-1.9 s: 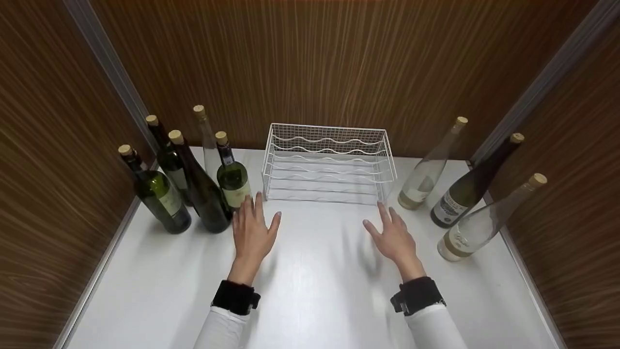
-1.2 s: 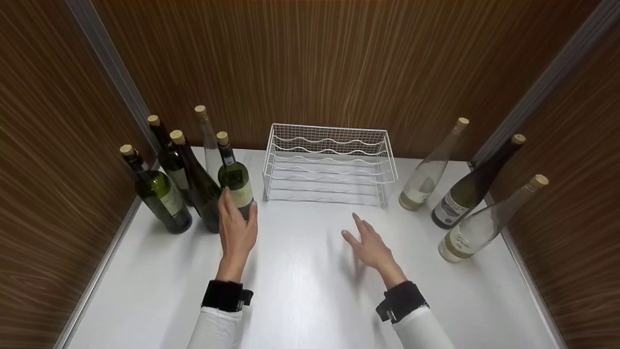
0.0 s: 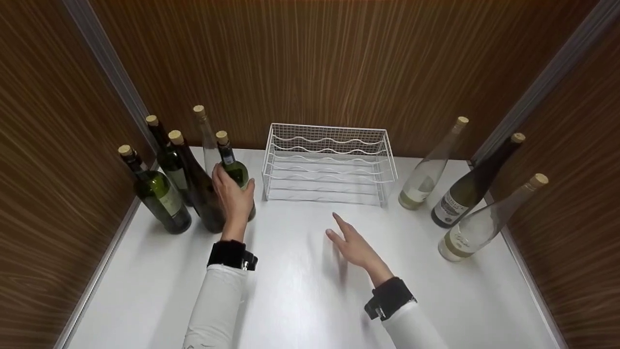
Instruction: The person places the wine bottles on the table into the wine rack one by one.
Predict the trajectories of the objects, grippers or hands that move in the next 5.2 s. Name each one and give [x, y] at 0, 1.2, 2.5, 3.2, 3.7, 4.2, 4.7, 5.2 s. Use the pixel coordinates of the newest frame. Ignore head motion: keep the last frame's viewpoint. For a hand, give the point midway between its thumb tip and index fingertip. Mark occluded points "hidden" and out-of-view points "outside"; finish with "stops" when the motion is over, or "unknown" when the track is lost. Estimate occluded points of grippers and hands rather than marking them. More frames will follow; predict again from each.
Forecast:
green wine bottle with cream label and blue neck foil: [234, 178] [257, 188] [283, 219] [281, 225] [284, 228] [296, 229] [307, 226] [321, 224]
left hand: [242, 168] [263, 179] [303, 219] [309, 230] [314, 236] [318, 235] [327, 237] [315, 228]
right hand: [336, 218] [328, 221] [332, 214] [323, 240] [327, 249] [338, 253] [345, 254] [355, 257]

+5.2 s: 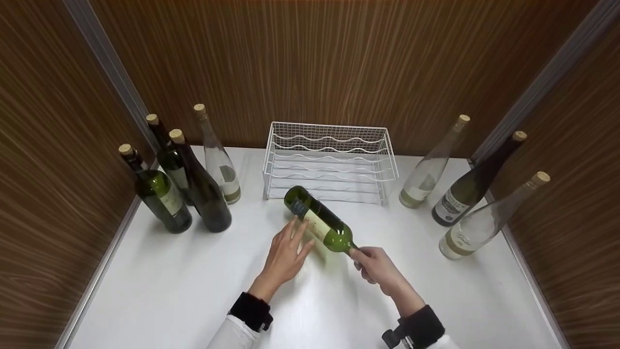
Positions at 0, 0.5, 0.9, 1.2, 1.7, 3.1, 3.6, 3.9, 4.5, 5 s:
green wine bottle with cream label and blue neck foil: [322, 223] [338, 217] [354, 216] [362, 214] [370, 204] [370, 186] stops
left hand: [316, 227] [320, 228] [328, 229] [332, 230] unknown
right hand: [356, 255] [367, 252] [380, 253] [386, 251] [385, 241] [379, 216] [378, 214] [378, 213] [380, 212] [377, 218]

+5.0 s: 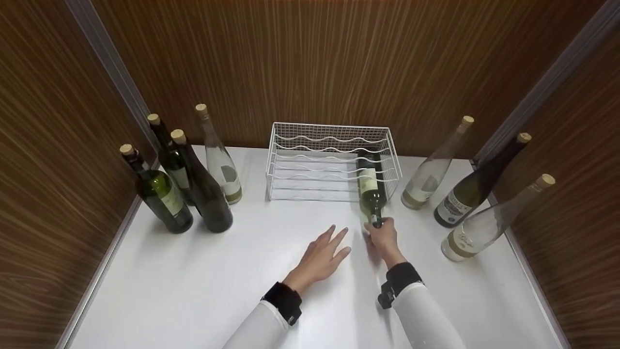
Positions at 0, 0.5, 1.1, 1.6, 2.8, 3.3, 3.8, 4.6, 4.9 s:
left hand: [353, 235] [359, 233] [362, 229] [364, 229] [360, 230] [346, 228] [316, 222] [279, 223] [265, 222]
right hand: [378, 219] [379, 218] [378, 216] [379, 216] [378, 215] [382, 212] [386, 212] [368, 208] [358, 212]

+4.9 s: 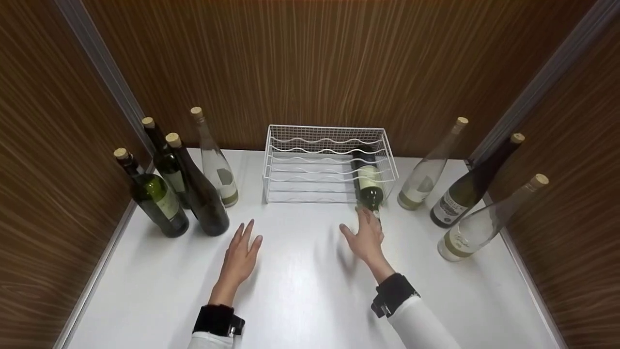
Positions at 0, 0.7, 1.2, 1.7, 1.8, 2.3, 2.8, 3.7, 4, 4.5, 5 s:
green wine bottle with pale green label and dark neck foil: [155, 198] [155, 198] [155, 198] [155, 197] [154, 197] [155, 196] [157, 204] [173, 219] [193, 223] [232, 224] [262, 229]
left hand: [262, 225] [214, 229] [174, 221] [157, 197] [158, 194] [160, 190] [161, 197] [183, 212] [202, 216] [240, 219] [271, 224]
right hand: [355, 213] [330, 225] [316, 229] [313, 233] [313, 233] [311, 235] [314, 236] [315, 235] [316, 234] [318, 233] [321, 228]

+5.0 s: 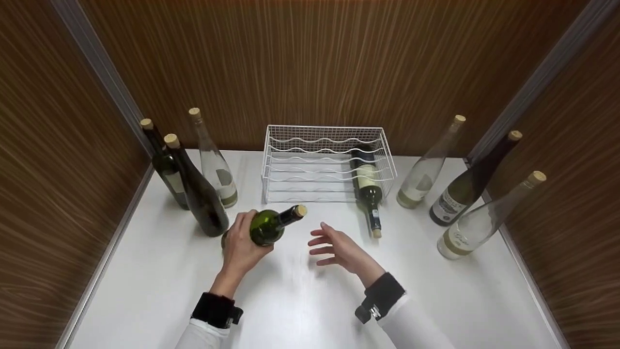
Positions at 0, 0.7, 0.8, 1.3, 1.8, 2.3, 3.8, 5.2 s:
green wine bottle with pale green label and dark neck foil: [262, 229] [272, 232] [273, 233] [275, 236] [277, 238] [283, 237] [328, 219] [348, 209]
left hand: [270, 224] [287, 228] [289, 230] [293, 234] [299, 237] [302, 238] [317, 236] [321, 235]
right hand: [320, 227] [327, 220] [327, 222] [321, 236] [320, 251] [326, 256] [359, 251] [363, 242]

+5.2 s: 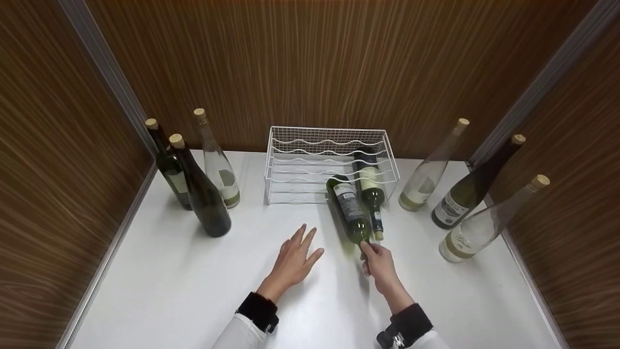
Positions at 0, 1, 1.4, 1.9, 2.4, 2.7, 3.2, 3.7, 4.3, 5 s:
green wine bottle with pale green label and dark neck foil: [351, 211] [348, 199] [346, 195] [344, 191] [344, 188] stops
right hand: [366, 244] [355, 227] [352, 224] [350, 219] [349, 213] [347, 217] [349, 223] stops

